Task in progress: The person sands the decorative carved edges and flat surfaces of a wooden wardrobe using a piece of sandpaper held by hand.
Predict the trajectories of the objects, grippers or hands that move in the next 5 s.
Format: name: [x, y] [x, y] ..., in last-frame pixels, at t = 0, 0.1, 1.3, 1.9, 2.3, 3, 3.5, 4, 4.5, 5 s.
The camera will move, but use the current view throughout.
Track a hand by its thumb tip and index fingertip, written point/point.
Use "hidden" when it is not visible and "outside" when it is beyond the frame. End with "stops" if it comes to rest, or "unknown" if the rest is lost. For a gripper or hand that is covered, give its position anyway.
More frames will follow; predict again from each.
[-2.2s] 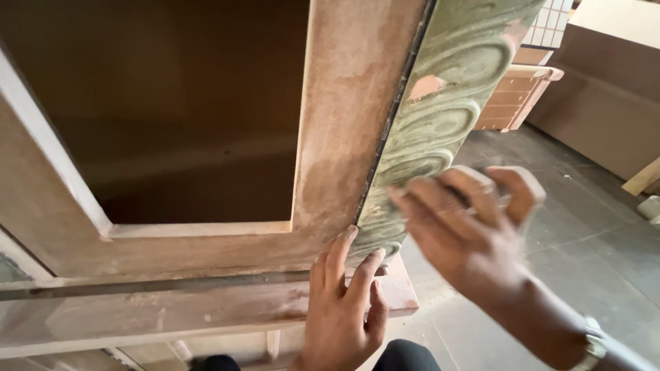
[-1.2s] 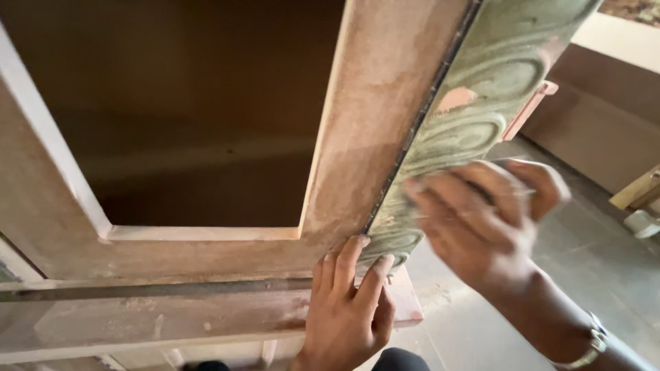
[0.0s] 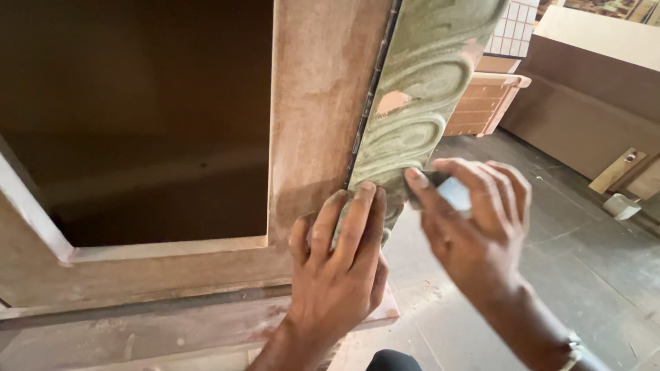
small dark grey folded sandpaper: [441, 191] [427, 196] [434, 203] [415, 205] [458, 199] [421, 171] [406, 172] [443, 186] [408, 166] [458, 156]
left hand: [373, 246]/[375, 197] [373, 240]/[377, 189] [354, 233]/[376, 184] [348, 231]/[373, 184] [353, 230]/[373, 180] [362, 257]/[359, 207] [350, 273]/[358, 235] [365, 265]/[376, 222] [380, 234]/[395, 191] [382, 238]/[394, 195]
right hand: [414, 194]/[410, 175] [415, 206]/[412, 179] [417, 225]/[409, 192] [406, 225]/[406, 189] [432, 211]/[422, 182] [400, 176]/[381, 169] [379, 191]/[365, 178] [409, 186]/[404, 169] [435, 187]/[428, 164] [436, 157]/[428, 150]

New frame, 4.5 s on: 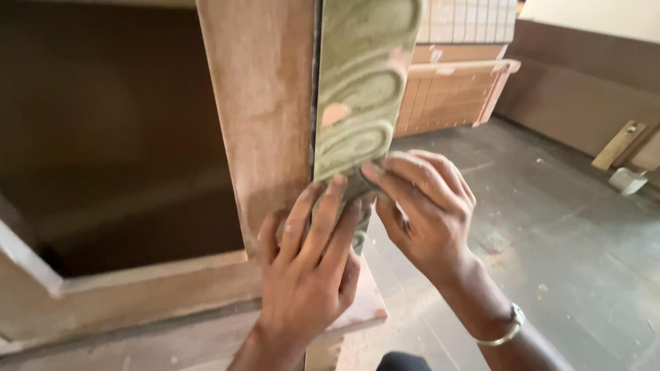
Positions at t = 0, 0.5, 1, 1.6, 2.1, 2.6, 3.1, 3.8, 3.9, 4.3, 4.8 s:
small dark grey folded sandpaper: [361, 182] [410, 168] [405, 163] [410, 154] [394, 161] [410, 158] [378, 160] [450, 125] [483, 116] [319, 167] [419, 77]
left hand: [344, 251]/[352, 208] [346, 256]/[351, 212] [352, 257]/[352, 209] [341, 277]/[339, 236] [355, 264]/[359, 216] [354, 261]/[361, 210] [358, 229]/[365, 173] [353, 227]/[353, 178] [351, 227]/[350, 178] [346, 266]/[343, 222] [335, 283]/[337, 241]
right hand: [392, 200]/[378, 180] [390, 170]/[379, 165] [394, 166]/[384, 154] [345, 191]/[337, 176] [348, 168]/[340, 167] [395, 153]/[385, 147] [397, 178]/[392, 148] [422, 139]/[410, 131] [446, 138]/[436, 133] [351, 158]/[323, 145] [336, 121]/[335, 102]

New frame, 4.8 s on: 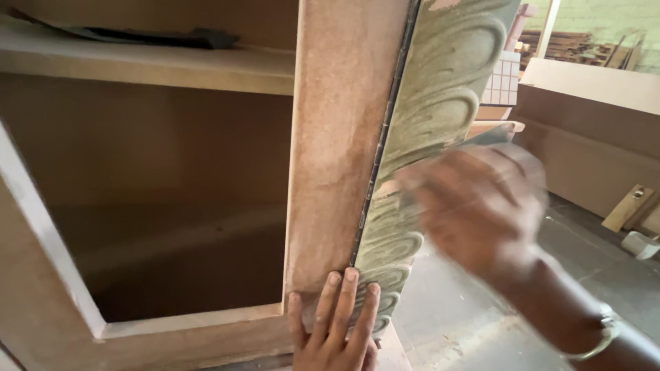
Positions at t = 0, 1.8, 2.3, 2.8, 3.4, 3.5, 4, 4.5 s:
small dark grey folded sandpaper: [469, 149] [410, 199] [451, 173] [445, 179] [416, 189] [487, 174] [420, 299] [373, 211]
left hand: [365, 329]/[369, 285] [370, 281]/[371, 290] unknown
right hand: [388, 180]/[391, 165] [407, 232]/[391, 212] [413, 200]/[409, 188] [419, 191]/[405, 194] [405, 205]/[393, 194] [466, 184]/[447, 175] [462, 282]/[449, 269] [418, 262]/[406, 253]

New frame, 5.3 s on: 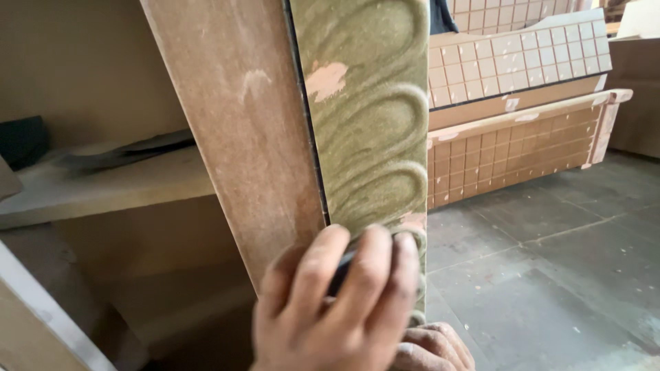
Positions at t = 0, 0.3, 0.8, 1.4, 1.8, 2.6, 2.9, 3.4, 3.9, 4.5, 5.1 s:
small dark grey folded sandpaper: [343, 268] [364, 268] [338, 265] [349, 255] [338, 263] [315, 260] [374, 248] [358, 270] hidden hidden [315, 204]
left hand: [402, 251]/[404, 227] [393, 271]/[387, 252] [402, 287]/[392, 252] [378, 301]/[358, 266] [360, 306]/[330, 288] [322, 294]/[331, 257] [395, 259]/[393, 227] [393, 253]/[395, 221] [375, 251]/[377, 251] [341, 227]/[331, 239] [373, 207]/[364, 217]
right hand: [394, 358]/[393, 347] [396, 354]/[394, 341] [397, 346]/[389, 334] [430, 148]/[402, 132] [364, 25]/[357, 54] [377, 50]/[371, 17] [381, 52]/outside [392, 69]/[388, 4] [394, 58]/[384, 12] [370, 52]/outside [374, 33]/outside

